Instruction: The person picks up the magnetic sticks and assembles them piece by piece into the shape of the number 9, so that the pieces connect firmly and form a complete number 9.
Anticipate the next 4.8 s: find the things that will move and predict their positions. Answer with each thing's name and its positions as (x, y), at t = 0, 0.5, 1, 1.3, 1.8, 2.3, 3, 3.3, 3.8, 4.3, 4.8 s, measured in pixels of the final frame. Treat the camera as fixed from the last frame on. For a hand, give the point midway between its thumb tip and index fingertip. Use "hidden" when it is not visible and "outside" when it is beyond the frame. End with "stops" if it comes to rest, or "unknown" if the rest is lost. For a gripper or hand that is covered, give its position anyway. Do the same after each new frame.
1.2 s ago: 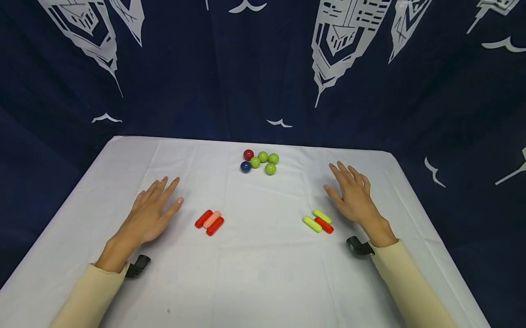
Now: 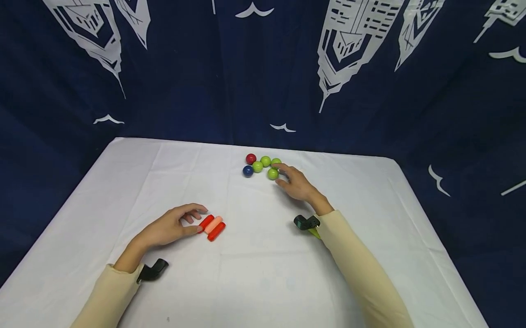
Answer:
green magnetic ball: (273, 174) (275, 177) (283, 189) (288, 200) (291, 210) stops
red magnetic stick: (205, 223) (205, 223) (205, 223) (205, 223) (205, 220) (205, 217) (250, 200) (268, 207) (275, 211) stops
left hand: (210, 222) (209, 224) (209, 225) (209, 225) (207, 222) (207, 219) (253, 203) (272, 208) (279, 212) (278, 212) (264, 192)
right hand: (280, 172) (279, 176) (285, 190) (290, 203) (292, 213) stops

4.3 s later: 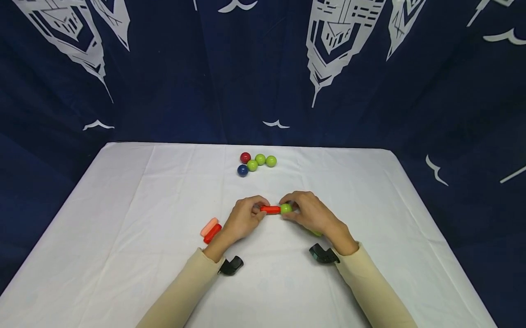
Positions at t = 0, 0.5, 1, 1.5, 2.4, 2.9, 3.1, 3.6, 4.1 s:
blue magnetic ball: (242, 170) (242, 170) (243, 170) (242, 170) (247, 193) (249, 205) (250, 207) stops
left hand: (274, 210) (258, 192) (248, 169) (250, 168) (254, 193) (257, 206) (258, 207) stops

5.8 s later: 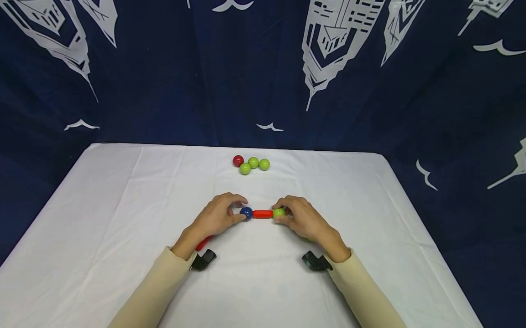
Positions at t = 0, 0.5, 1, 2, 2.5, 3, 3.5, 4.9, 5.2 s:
pink magnetic stick: (201, 233) (201, 233) (201, 233) (200, 232) (203, 219) (211, 216) (233, 227) (245, 231) (244, 230)
left hand: (252, 212) (227, 212) (212, 224) (211, 229) (213, 215) (222, 210) (243, 216) (251, 217) (251, 217)

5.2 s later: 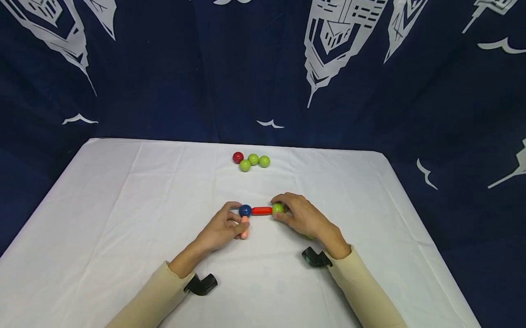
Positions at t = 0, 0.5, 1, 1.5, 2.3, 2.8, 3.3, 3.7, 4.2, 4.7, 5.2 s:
green magnetic ball: (265, 161) (265, 161) (265, 161) (264, 162) (274, 175) (278, 202) (267, 224) (255, 238) (250, 239) (248, 239) (246, 238)
right hand: (278, 210) (279, 187) (273, 160) (270, 164) (277, 177) (279, 205) (269, 226) (256, 241) (252, 240) (254, 238) (275, 228)

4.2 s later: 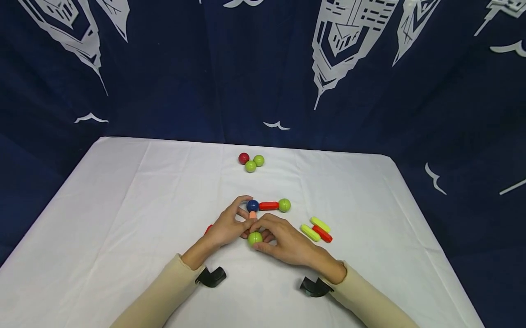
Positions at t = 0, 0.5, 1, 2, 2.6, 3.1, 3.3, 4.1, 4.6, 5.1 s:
yellow-green magnetic stick: (311, 233) (311, 233) (310, 233) (309, 232) (307, 232) (293, 233) (294, 233) (273, 235) (270, 236) (268, 236)
left hand: (260, 209) (260, 208) (259, 208) (263, 226) (263, 226) (263, 226) (262, 228) (262, 240) stops
right hand: (256, 240) (258, 239) (280, 230) (310, 234) (306, 232) (293, 234) (294, 234) (274, 234) (272, 237) (279, 214)

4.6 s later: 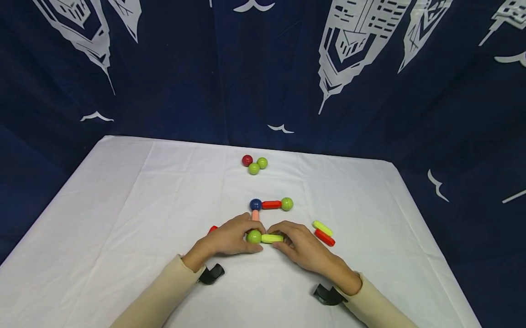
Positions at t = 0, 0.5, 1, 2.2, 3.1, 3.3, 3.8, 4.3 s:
green magnetic ball: (262, 163) (262, 163) (262, 163) (265, 166) (272, 169) (277, 166) (284, 167) (292, 195)
right hand: (275, 239) (283, 216) (276, 167) (271, 168) (274, 168) (279, 166) (286, 167) (295, 197)

